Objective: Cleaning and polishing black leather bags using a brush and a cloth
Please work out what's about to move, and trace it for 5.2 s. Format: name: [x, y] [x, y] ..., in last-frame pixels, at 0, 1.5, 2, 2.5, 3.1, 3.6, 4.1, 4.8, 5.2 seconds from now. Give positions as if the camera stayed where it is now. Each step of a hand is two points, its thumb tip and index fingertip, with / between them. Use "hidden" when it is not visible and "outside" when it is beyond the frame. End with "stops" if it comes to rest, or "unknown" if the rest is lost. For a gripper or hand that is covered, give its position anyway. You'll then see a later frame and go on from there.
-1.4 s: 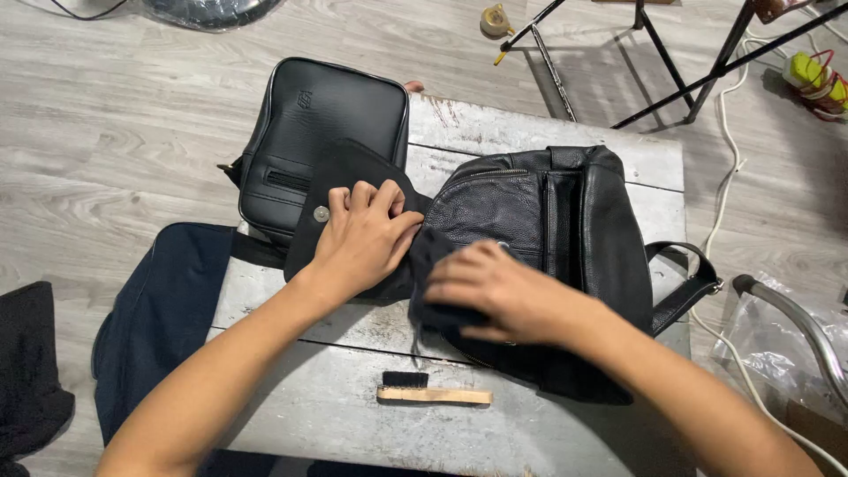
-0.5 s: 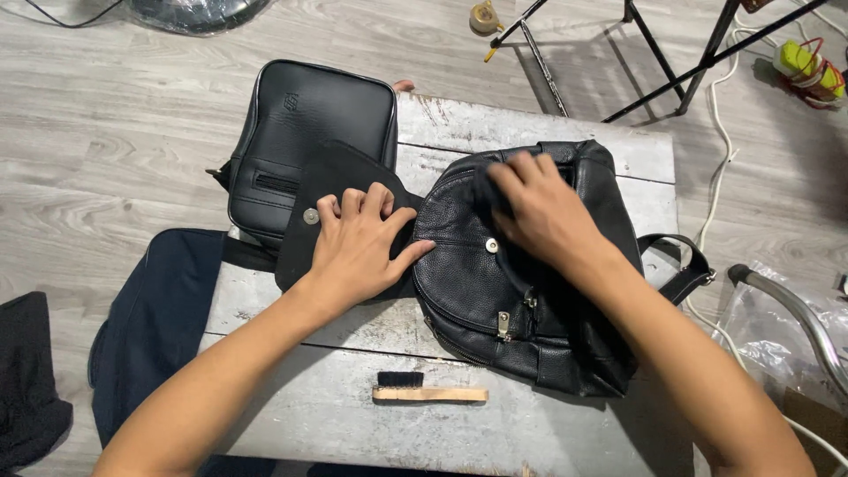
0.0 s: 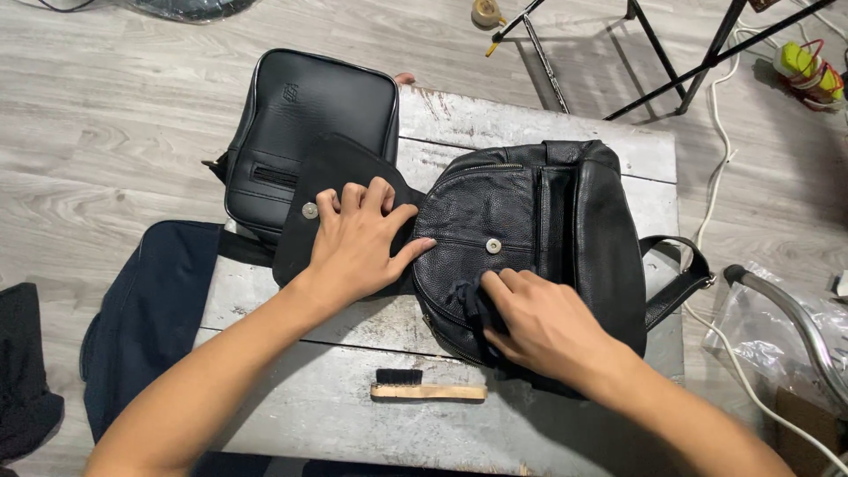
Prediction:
dark polishing cloth: [482, 311] [451, 278] [504, 295] [522, 186] [449, 279] [480, 292] [385, 246] [352, 298] [376, 299]
wooden brush with black bristles: [427, 390] [427, 390] [427, 390] [427, 390] [427, 390] [427, 390] [426, 387] [524, 315] [644, 268]
left hand: [428, 246]/[408, 217] [425, 246]/[408, 217] [425, 245]/[406, 214] [426, 244]/[406, 214] [424, 246]/[407, 215] [432, 240]/[432, 205] [393, 244]/[395, 224] [411, 307]/[396, 271] [397, 286]/[400, 263]
right hand: [486, 328]/[496, 287] [461, 305]/[454, 273] [509, 308]/[515, 278] [517, 195]/[525, 165] [454, 292]/[450, 263] [491, 310]/[472, 275] [439, 407]/[463, 374] [545, 340]/[540, 333] [571, 299]/[623, 297]

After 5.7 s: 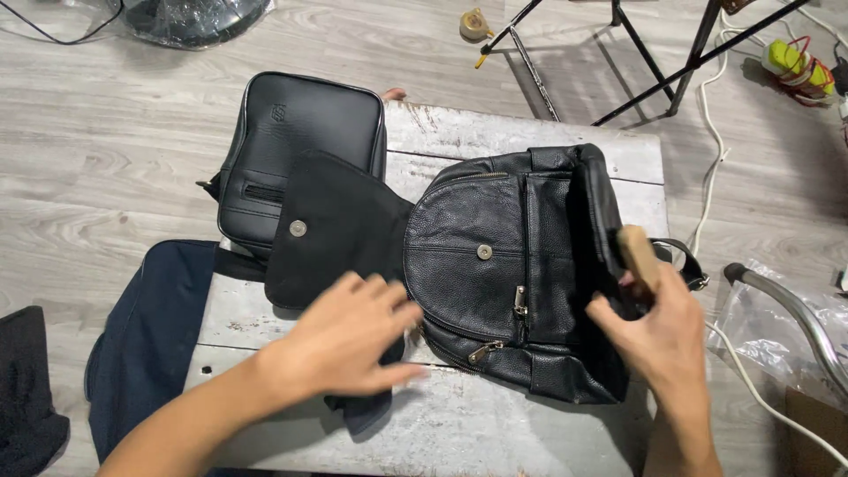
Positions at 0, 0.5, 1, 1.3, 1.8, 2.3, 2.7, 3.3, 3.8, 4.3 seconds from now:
black leather backpack: [504, 268] [508, 263] [511, 252] [492, 235] [482, 227] [485, 230] [487, 229] [483, 227] [476, 225] [477, 229]
dark polishing cloth: [363, 384] [362, 359] stops
wooden brush with black bristles: [641, 265] [669, 262] [734, 257] [733, 251] [681, 237] [683, 228] [654, 238] [635, 237] [670, 235] [649, 245]
left hand: [422, 369]/[403, 316] [340, 217]/[275, 225] [295, 186]/[288, 162] [260, 160]/[248, 152] [233, 143]/[231, 124] [258, 152]/[255, 147] [260, 156]/[254, 149] [474, 369]/[469, 374] [526, 356]/[561, 358] [512, 354]/[552, 352]
right hand: [597, 303]/[624, 277] [622, 296]/[639, 265] [643, 287]/[677, 284] [631, 274]/[676, 281] [619, 259]/[640, 263] [624, 262]/[648, 267] [610, 268]/[618, 259] [607, 267]/[613, 272] [610, 261]/[610, 255] [594, 270]/[620, 282]

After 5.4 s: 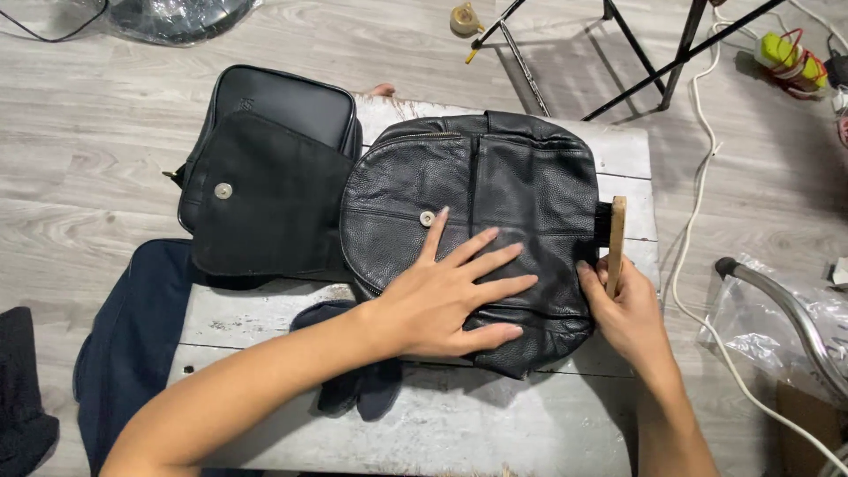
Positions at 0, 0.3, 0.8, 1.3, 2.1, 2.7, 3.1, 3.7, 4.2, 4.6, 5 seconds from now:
wooden brush with black bristles: [615, 245] [597, 249] [613, 217] [528, 168] [526, 199] [538, 264] [537, 182] [546, 175] [570, 302] [546, 264] [524, 290]
left hand: [510, 336]/[527, 278] [526, 355]/[548, 307] [536, 389]/[547, 305] [530, 383]/[562, 320] [546, 370]/[578, 343] [544, 364]/[574, 339] [545, 368]/[577, 340] [549, 367]/[579, 339] [544, 368]/[576, 340] [544, 365]/[571, 342] [546, 369]/[558, 355]
right hand: [583, 271]/[595, 288] [576, 279]/[588, 288] [603, 242]/[620, 258] [529, 185]/[526, 149] [556, 221]/[519, 174] [564, 285]/[529, 232] [561, 214]/[537, 166] [573, 185]/[550, 148] [606, 339]/[576, 280] [567, 291]/[550, 241] [548, 310]/[531, 265]

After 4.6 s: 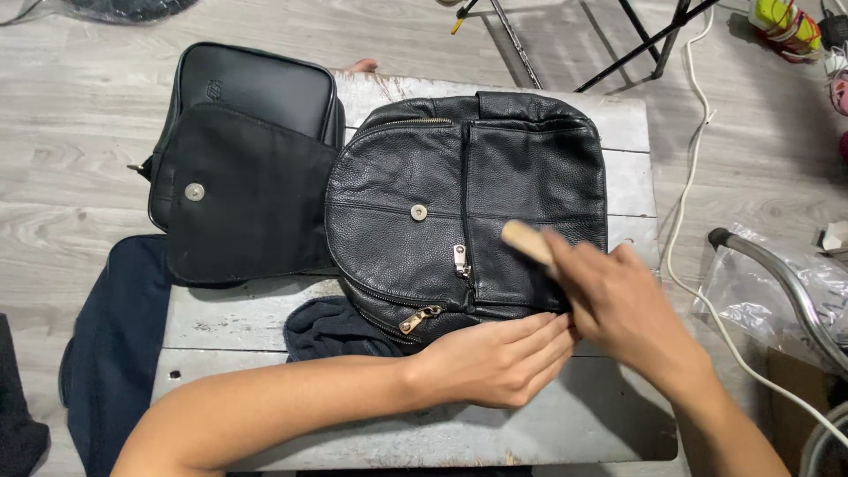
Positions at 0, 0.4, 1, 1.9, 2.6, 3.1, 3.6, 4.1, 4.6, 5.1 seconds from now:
wooden brush with black bristles: [542, 252] [519, 280] [521, 293] [533, 309] [582, 158] [593, 283] [595, 216] [609, 169] [594, 258] [599, 298]
left hand: [541, 359]/[569, 335] [543, 362]/[556, 347] [544, 363]/[552, 351] [546, 364]/[550, 354] [545, 363]/[578, 335] stops
right hand: [564, 280]/[547, 226] [545, 301]/[526, 253] [545, 319]/[516, 271] [564, 340]/[534, 284] [597, 167]/[588, 131] [625, 307]/[586, 264] [634, 235]/[597, 195] [643, 173]/[617, 147] [635, 276]/[596, 249] [641, 330]/[598, 280]

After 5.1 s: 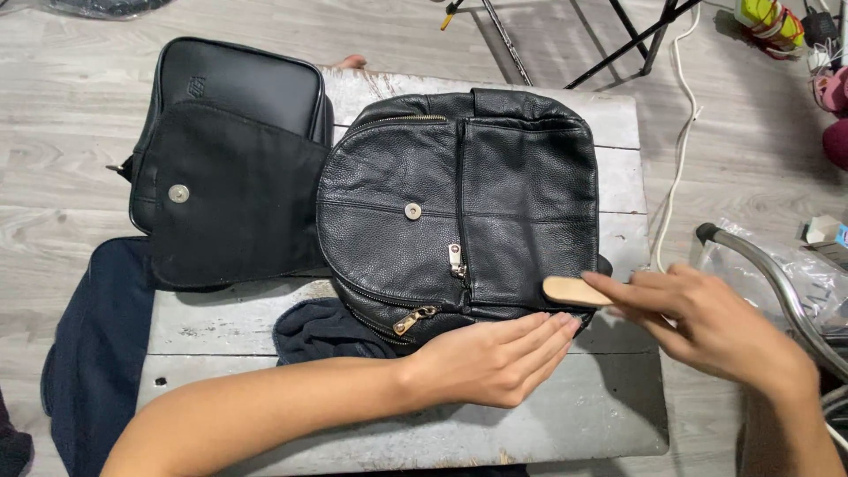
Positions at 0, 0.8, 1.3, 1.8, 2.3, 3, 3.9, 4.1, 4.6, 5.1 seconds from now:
dark polishing cloth: [321, 334] [321, 334] [321, 334] [321, 334] [343, 354] [499, 237] [536, 346] [512, 274] [526, 175] [560, 311]
wooden brush with black bristles: [591, 295] [667, 196] [608, 219] [633, 219] stops
left hand: [536, 358]/[565, 334] [539, 360]/[568, 336] [541, 362]/[570, 334] [535, 361]/[562, 338] [376, 378]/[304, 330] [491, 212]/[494, 170] [536, 354]/[565, 305] [508, 272]/[541, 222] [512, 200]/[528, 148] [550, 307]/[574, 263]
right hand: [633, 327]/[590, 278] [666, 216]/[677, 179] [603, 230]/[603, 192] [557, 283]/[554, 246] [558, 279]/[581, 221] [558, 283]/[594, 219] [571, 280]/[579, 222] [570, 284]/[577, 223] [568, 283]/[573, 226] [573, 318]/[612, 213]

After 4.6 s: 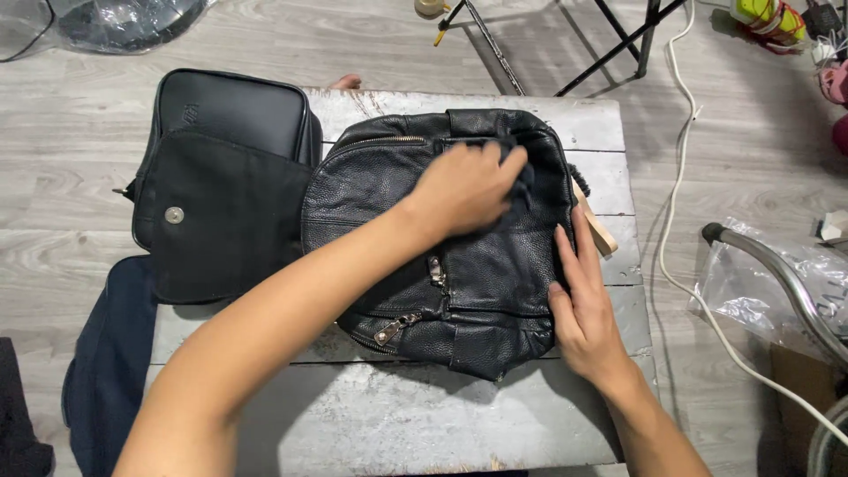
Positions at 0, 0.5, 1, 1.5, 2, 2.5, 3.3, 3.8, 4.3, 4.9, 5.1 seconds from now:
black leather backpack: [427, 237] [426, 236] [428, 234] [429, 233] [425, 239] [423, 239] [416, 246] [406, 248] stops
dark polishing cloth: [510, 179] [541, 313] [540, 178] [566, 246] [545, 199] [509, 237] [417, 286] [405, 287] [486, 168] [501, 139] [503, 139]
left hand: [500, 204]/[512, 152] [535, 309]/[558, 265] [533, 147]/[551, 122] [556, 246]/[570, 209] [545, 209]/[582, 183] [497, 242]/[526, 200] [415, 276]/[414, 242] [388, 296]/[399, 266] [482, 167]/[496, 134] [496, 143]/[503, 105] [497, 141]/[504, 102]
right hand: [552, 284]/[553, 228] [555, 319]/[591, 213] [534, 321]/[605, 223] [534, 328]/[628, 233] [533, 330]/[617, 230] [533, 327]/[610, 226] [510, 339]/[550, 247] [456, 360]/[454, 267] [433, 357]/[436, 278] [397, 402]/[395, 306] [407, 393]/[391, 319]

